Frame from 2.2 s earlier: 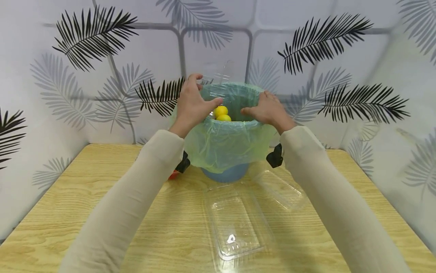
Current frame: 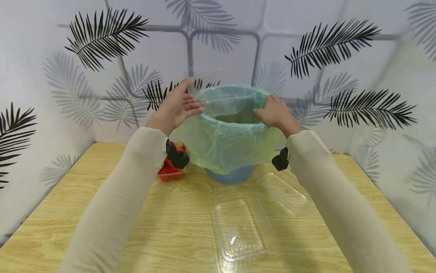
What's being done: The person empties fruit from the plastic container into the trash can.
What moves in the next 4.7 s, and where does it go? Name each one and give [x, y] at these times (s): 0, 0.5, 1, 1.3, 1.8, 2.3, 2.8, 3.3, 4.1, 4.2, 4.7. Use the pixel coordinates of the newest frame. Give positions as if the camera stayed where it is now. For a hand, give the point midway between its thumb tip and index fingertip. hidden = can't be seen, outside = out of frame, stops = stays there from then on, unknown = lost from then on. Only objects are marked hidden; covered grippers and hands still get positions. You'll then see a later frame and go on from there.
large clear plastic container: [219, 95] [202, 102] [183, 114] [176, 136] [169, 168] [173, 191] [181, 212] [182, 219] [186, 226] stops
left hand: [194, 91] [178, 98] [159, 105] [156, 127] [155, 159] [160, 179] [170, 199] [169, 206] [171, 213] [171, 212] [165, 200]

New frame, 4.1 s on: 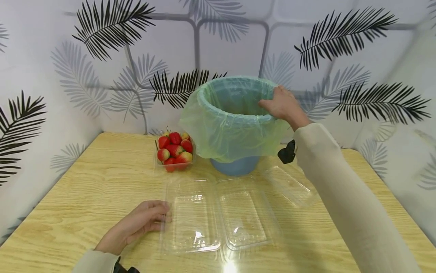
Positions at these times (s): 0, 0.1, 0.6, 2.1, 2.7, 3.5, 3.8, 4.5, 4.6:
left hand: [176, 203] [177, 203] [171, 191] [164, 149] [164, 151] [162, 162] [161, 159] [163, 153] [163, 154]

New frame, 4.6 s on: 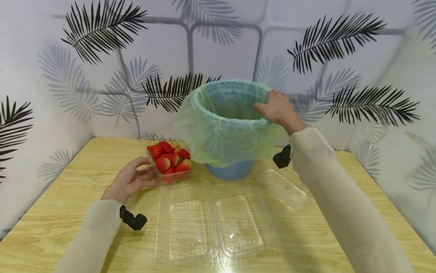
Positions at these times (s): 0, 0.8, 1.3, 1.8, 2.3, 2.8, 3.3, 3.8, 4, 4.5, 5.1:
small clear plastic container: [170, 162] [170, 164] [169, 164] [168, 163] [157, 155] [146, 137] [148, 112] [167, 94] [175, 89] [196, 84] [213, 85]
bunch of red strawberries: [170, 159] [169, 161] [169, 162] [168, 161] [157, 153] [146, 134] [148, 110] [167, 92] [175, 88] [196, 81] [213, 81]
left hand: [156, 158] [161, 158] [163, 161] [161, 162] [149, 153] [137, 137] [139, 114] [156, 95] [164, 90] [183, 79] [202, 78]

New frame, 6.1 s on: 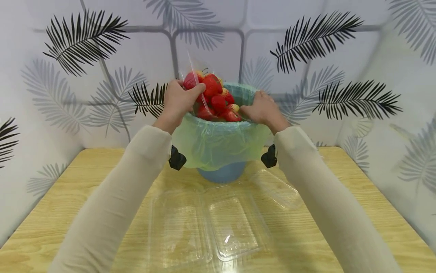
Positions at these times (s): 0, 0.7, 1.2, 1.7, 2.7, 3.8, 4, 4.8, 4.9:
small clear plastic container: [202, 86] [203, 87] [211, 83] [214, 87] [204, 85] [179, 101] [168, 106] [148, 139] [148, 144]
bunch of red strawberries: [213, 98] [218, 106] [223, 113] [226, 115] stops
left hand: [199, 89] [203, 91] [207, 90] [207, 93] [193, 84] [165, 98] [157, 104] [138, 137] [138, 141]

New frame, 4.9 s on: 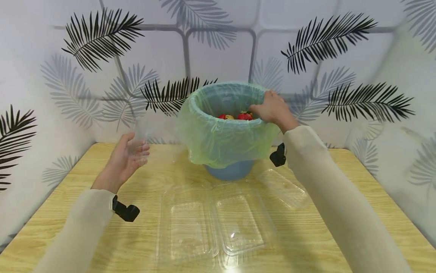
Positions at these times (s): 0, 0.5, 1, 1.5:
small clear plastic container: [159, 140] [156, 159] [159, 170] hidden
left hand: [149, 137] [149, 155] [153, 166] unknown

